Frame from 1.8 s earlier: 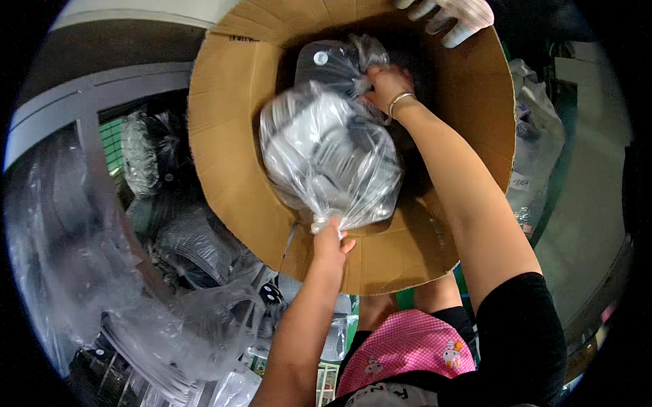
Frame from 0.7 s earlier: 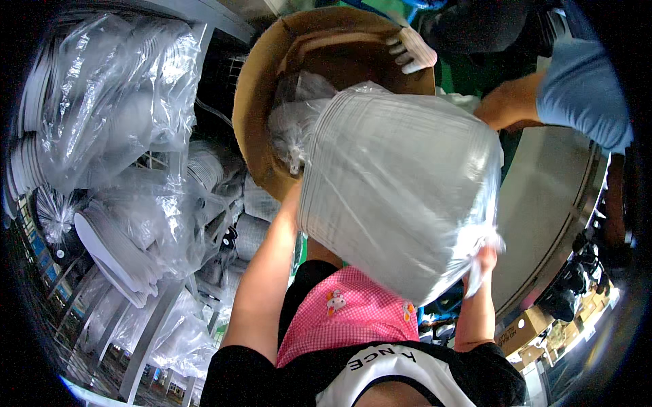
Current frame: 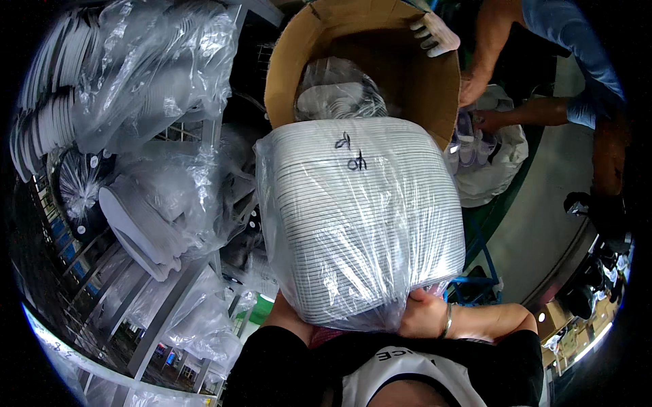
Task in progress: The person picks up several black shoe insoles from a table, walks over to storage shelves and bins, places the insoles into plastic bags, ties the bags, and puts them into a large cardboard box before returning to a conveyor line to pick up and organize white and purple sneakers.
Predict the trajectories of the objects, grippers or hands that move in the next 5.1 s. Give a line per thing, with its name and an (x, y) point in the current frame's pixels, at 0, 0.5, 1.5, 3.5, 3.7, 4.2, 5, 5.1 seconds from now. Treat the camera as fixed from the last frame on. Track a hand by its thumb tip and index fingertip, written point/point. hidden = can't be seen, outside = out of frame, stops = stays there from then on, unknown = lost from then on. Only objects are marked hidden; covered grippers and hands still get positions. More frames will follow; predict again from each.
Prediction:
clear bag of stacked black-topped insoles: (362, 219) (340, 242) (339, 252) (316, 256) (337, 217) (387, 75) (376, 52) (376, 52)
right hand: (407, 324)/(399, 312) (390, 337)/(375, 332) (362, 305)/(359, 303) (328, 362)/(317, 345) (367, 344)/(368, 327) (415, 128)/(417, 116) (366, 129)/(360, 111) (354, 119)/(352, 97)

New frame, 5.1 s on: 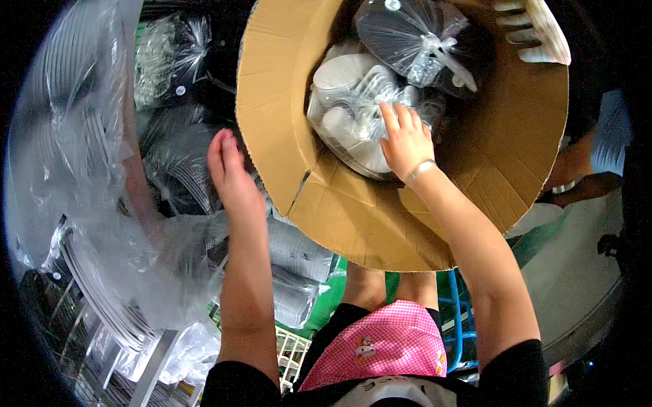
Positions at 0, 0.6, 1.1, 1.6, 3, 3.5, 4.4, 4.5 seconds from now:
clear bag of white insoles: (369, 112) (397, 127) (402, 76) (430, 93) (431, 96) (427, 101) (412, 105) (398, 131)
loose clear bag of grey insoles: hidden hidden hidden (381, 137) (377, 148) (369, 142) (431, 236) (439, 264)
left hand: (228, 138)/(228, 130) (359, 201)/(332, 141) outside outside (424, 11)/(432, 9) (417, 9)/(427, 17) (383, 106)/(383, 116) (402, 146)/(382, 143)
right hand: (386, 140)/(386, 107) (324, 269)/(317, 261) (395, 164)/(402, 151) (399, 150)/(400, 140) (382, 192)/(379, 187) (400, 156)/(412, 141) (487, 347)/(472, 337) (489, 374)/(483, 356)

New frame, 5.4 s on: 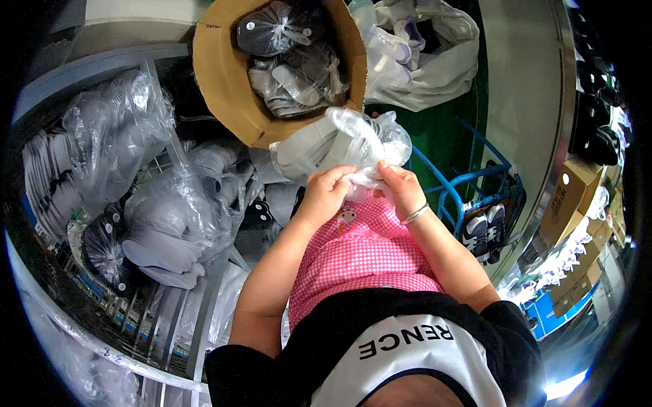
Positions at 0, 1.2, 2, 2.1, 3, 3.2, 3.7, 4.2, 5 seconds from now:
loose clear bag of grey insoles: (341, 148) (379, 152) (267, 81) (288, 68) stops
pair of black sneakers: (484, 232) (484, 232) (484, 232) (484, 232) (484, 233) (435, 306) (141, 264) (120, 226) hidden
left hand: (352, 182)/(356, 169) (414, 244)/(412, 224) (300, 109)/(295, 93) (320, 130)/(312, 109) (356, 254)/(349, 246) (337, 260)/(332, 253) (312, 286)/(312, 280) (314, 288)/(315, 282) (318, 232)/(317, 227)
right hand: (384, 161)/(371, 175) (409, 264)/(420, 251) (413, 279)/(409, 278) (417, 283)/(415, 282) (478, 259)/(490, 248) (457, 316)/(475, 312) (187, 294)/(169, 271) (133, 212)/(125, 210) (481, 285)/(482, 277)

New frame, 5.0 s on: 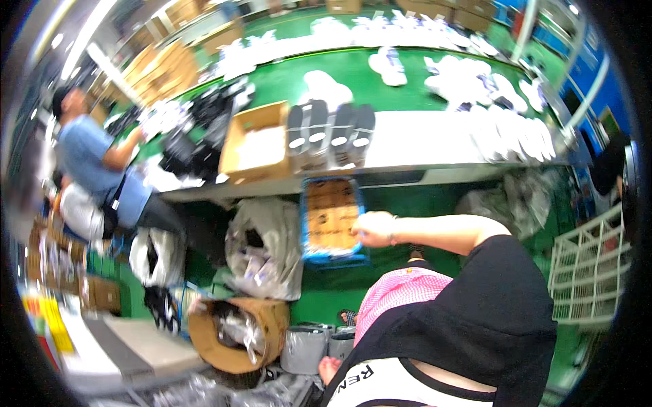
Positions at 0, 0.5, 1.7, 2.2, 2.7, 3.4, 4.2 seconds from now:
white and purple sneaker: (326, 90) (326, 90) (325, 79) (379, 61) (384, 73) (377, 81) (388, 81)
white and purple sneaker: (388, 66) (388, 66) (388, 66) (388, 66) (409, 79) (397, 85) (403, 87)
white and purple sneaker: (453, 89) (453, 89) (453, 89) (453, 89) (454, 100) (474, 92) (474, 92)
white and purple sneaker: hidden (453, 70) (453, 70) (453, 70) (453, 70) (455, 71) (483, 82)
left hand: (329, 359)/(328, 358) (375, 172)/(370, 170) (273, 142)/(265, 143) (340, 94)/(335, 89) (408, 103)/(401, 86) (402, 96)/(392, 96) (412, 98)/(402, 97)
right hand: (359, 239)/(357, 236) (479, 147)/(478, 132) (346, 103)/(337, 103) (397, 85)/(399, 79) (468, 105)/(460, 96) (443, 88)/(441, 86) (485, 75)/(484, 84)

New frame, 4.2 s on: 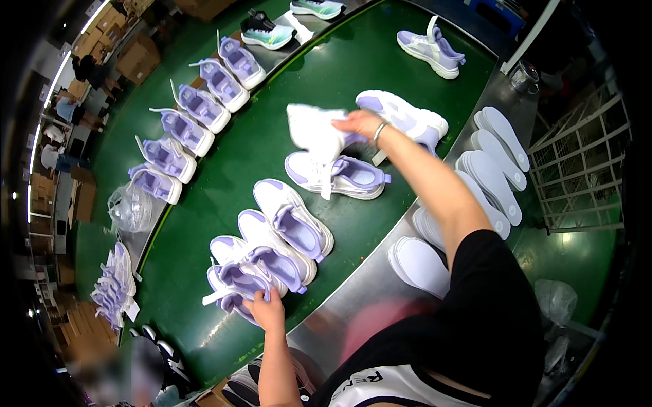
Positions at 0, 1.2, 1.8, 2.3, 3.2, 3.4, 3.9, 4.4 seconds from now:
white and purple sneaker: (231, 293) (284, 234) (291, 243) (302, 252) (285, 259) (293, 251) (287, 251) (290, 265)
white and purple sneaker: (248, 265) (304, 195) stops
white and purple sneaker: (321, 130) (379, 100) stops
white and purple sneaker: (405, 119) (425, 77) (393, 81) stops
white insole: (421, 267) (421, 267) (428, 258) (376, 273) hidden hidden hidden (310, 266)
left hand: (273, 288)/(263, 291) (343, 224)/(330, 222) (284, 249)/(259, 243) (276, 237)/(278, 235) (287, 250)/(278, 250) (288, 251)/(279, 249) (279, 255)/(270, 250) (273, 261)/(273, 261)
right hand: (333, 123)/(337, 127) (448, 82)/(450, 82) (439, 284)/(442, 263) (397, 288)/(400, 284) (326, 269)/(329, 264) (320, 264)/(319, 256) (305, 261)/(302, 250) (340, 284)/(330, 270)

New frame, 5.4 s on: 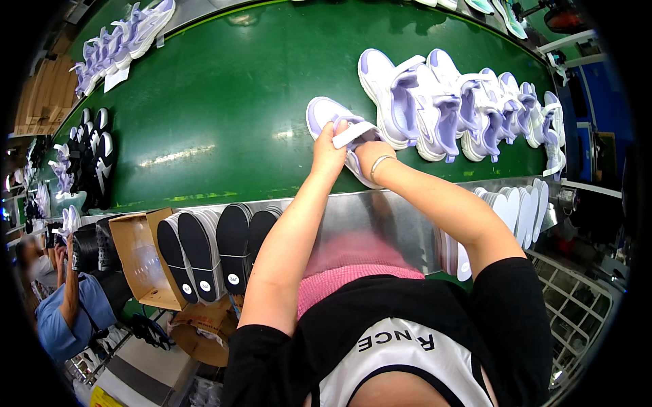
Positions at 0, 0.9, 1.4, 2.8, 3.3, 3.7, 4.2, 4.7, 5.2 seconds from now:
white and purple sneaker: (346, 138) (343, 137) (348, 139) (282, 134) stops
white and purple sneaker: (388, 98) (388, 98) (388, 98) (388, 98) (388, 98) (347, 93) (341, 135) (337, 138) (334, 139)
white insole: hidden hidden (361, 151) (286, 150) stops
white insole: hidden hidden hidden (488, 238) (488, 238) (492, 229) (446, 211) (365, 157) hidden
clear plastic-wrapped sticker roll: (149, 260) (149, 260) (149, 260) (123, 250) (390, 238) (401, 241) stops
left hand: (345, 121)/(346, 131) (356, 129)/(340, 121) (338, 107)/(350, 117) (134, 269)/(131, 267) (373, 261)/(376, 256) (373, 142)/(372, 120) (358, 123)/(337, 107) (331, 124)/(322, 119) (331, 124)/(322, 121)
right hand: (364, 162)/(363, 160) (369, 165)/(361, 147) (379, 173)/(369, 155) (391, 222)/(391, 221) (394, 252)/(395, 243) (479, 239)/(494, 232) (443, 202)/(440, 207) (390, 185)/(392, 174) (357, 160)/(358, 160)

